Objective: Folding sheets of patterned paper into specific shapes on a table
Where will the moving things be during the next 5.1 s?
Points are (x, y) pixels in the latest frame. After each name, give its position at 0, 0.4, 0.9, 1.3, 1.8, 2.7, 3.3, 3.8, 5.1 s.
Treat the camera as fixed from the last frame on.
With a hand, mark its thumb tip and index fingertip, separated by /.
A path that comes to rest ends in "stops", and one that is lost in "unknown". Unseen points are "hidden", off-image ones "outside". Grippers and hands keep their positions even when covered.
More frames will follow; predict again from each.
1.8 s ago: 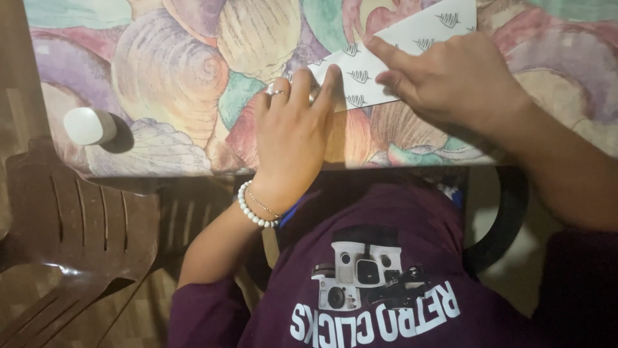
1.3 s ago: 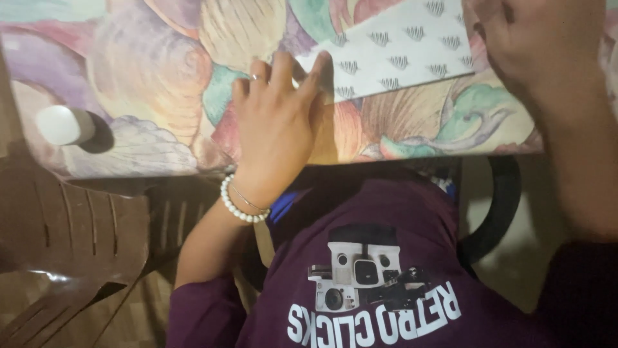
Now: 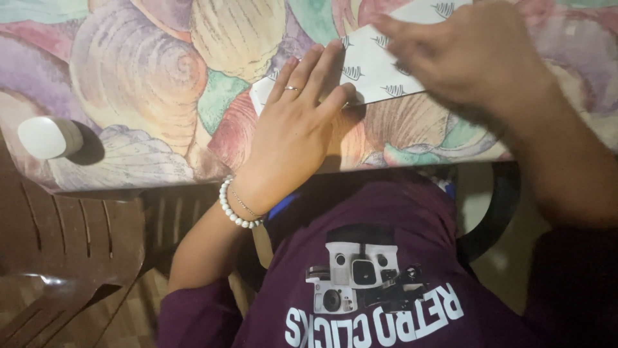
folded white patterned paper wedge: (379, 60) (386, 57) (392, 61) (381, 57) (386, 58) (375, 79) outside outside outside
left hand: (320, 109)/(342, 99) (312, 118)/(374, 85) (308, 107)/(346, 67) (312, 108)/(329, 63) (303, 121)/(298, 72) (280, 117)/(280, 64) (264, 113)/(248, 50) (235, 51)/outside outside
right hand: (388, 41)/(383, 21) (478, 4)/(500, 38) (452, 82)/(437, 84) (360, 85)/(349, 33) (439, 10)/(432, 15) (407, 33)/(415, 28) unknown

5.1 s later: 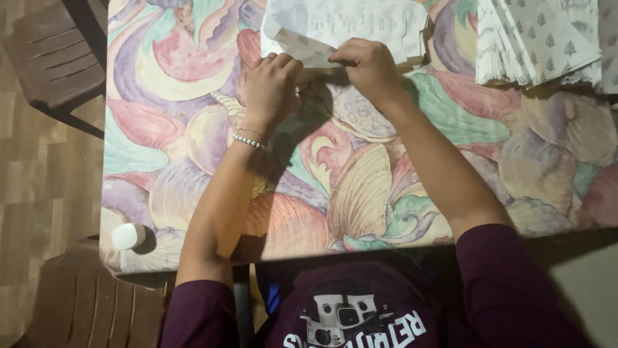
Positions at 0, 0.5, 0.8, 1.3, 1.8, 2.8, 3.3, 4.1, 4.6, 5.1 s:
white patterned paper sheet with printed text: (343, 27) (339, 28) (334, 32) (331, 33) (337, 33) (340, 97) (340, 179) (343, 177) (338, 169) (341, 176)
left hand: (285, 74)/(296, 77) (296, 67)/(293, 45) (295, 69)/(275, 41) (290, 60)/(288, 70) (290, 63)/(285, 59) (266, 91)/(290, 97) (294, 181)/(296, 167) (266, 179)/(250, 207) (266, 185)/(265, 183) (261, 185)/(265, 194)
right hand: (345, 62)/(328, 60) (327, 65)/(325, 62) (329, 45)/(331, 51) (328, 50)/(329, 49) (320, 62)/(325, 59) (363, 132)/(367, 117) (365, 238)/(373, 189) (405, 182)/(453, 137) (392, 177)/(447, 142) (400, 182)/(468, 143)

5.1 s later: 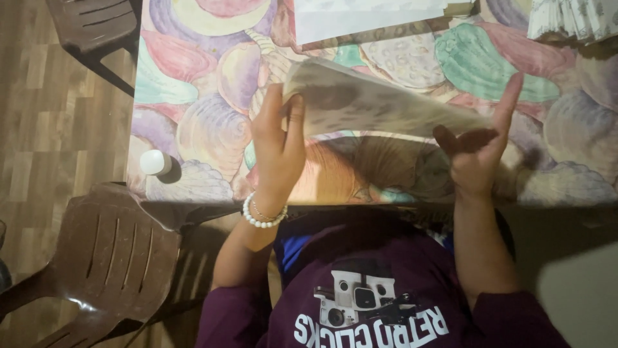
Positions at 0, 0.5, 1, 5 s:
white patterned paper sheet with printed text: (379, 103) (379, 126) (383, 124) (374, 88)
left hand: (297, 97)/(299, 110) (319, 122)/(310, 112) (307, 120)/(317, 126) (302, 104)/(310, 97)
right hand: (437, 124)/(522, 80) (453, 140)/(495, 94) (458, 131)/(506, 95) unknown

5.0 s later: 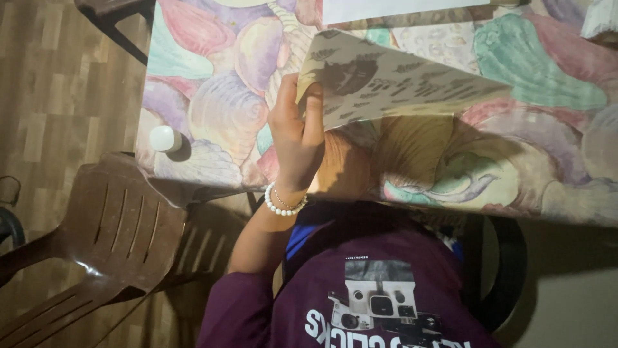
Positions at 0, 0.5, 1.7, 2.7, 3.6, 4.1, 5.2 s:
white patterned paper sheet with printed text: (391, 82) (384, 95) (397, 117) (403, 111) (405, 104) stops
left hand: (311, 93)/(320, 87) (305, 92)/(312, 91) (325, 99)/(327, 107) (335, 116)/(339, 123) (323, 103)/(323, 100) (312, 102)/(319, 92) (311, 117)/(320, 119)

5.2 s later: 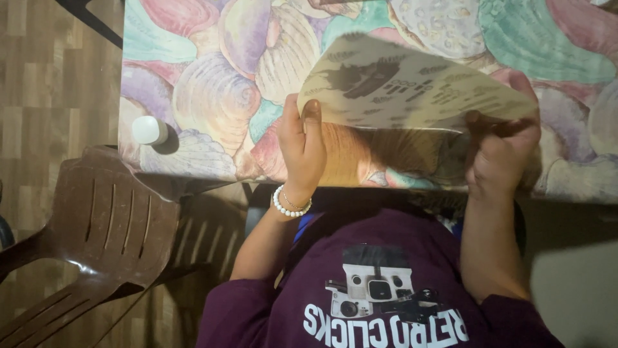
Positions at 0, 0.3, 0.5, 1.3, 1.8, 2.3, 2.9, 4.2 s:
white patterned paper sheet with printed text: (406, 87) (405, 92) (403, 87) (410, 87) (400, 83) (395, 113) (390, 107) (375, 99)
left hand: (310, 104)/(320, 106) (312, 104)/(323, 110) (314, 103)/(323, 107) (313, 105)/(322, 110) (314, 105)/(321, 115) (287, 88)/(281, 66) (337, 39)/(344, 36) (340, 38)/(323, 53)
right hand: (473, 113)/(514, 80) (465, 108)/(506, 80) (470, 108)/(505, 82) (451, 55)/(469, 48) (450, 46)/(458, 58) (415, 50)/(415, 59) (388, 45)/(392, 53) (390, 62)/(378, 52)

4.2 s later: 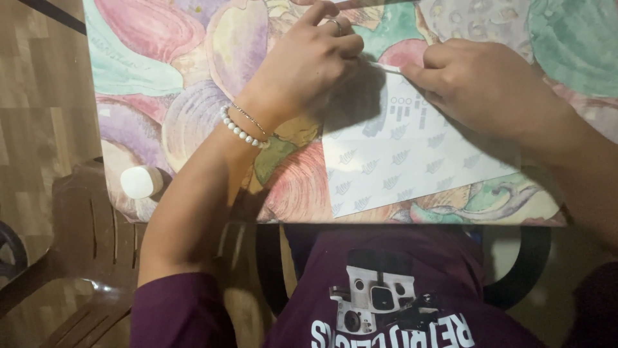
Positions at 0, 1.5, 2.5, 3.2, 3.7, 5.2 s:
white patterned paper sheet with printed text: (401, 130) (409, 136) (416, 139) (417, 141) (415, 137) (423, 139)
left hand: (358, 57)/(337, 75) (350, 97)/(366, 80) (354, 98)/(388, 68) (353, 97)/(377, 75) (362, 97)/(396, 73) (386, 101)/(440, 71)
right hand: (419, 87)/(404, 72) (422, 86)/(406, 78) (511, 108)/(466, 79) (519, 101)/(426, 67) (506, 111)/(439, 83) (515, 105)/(508, 111)

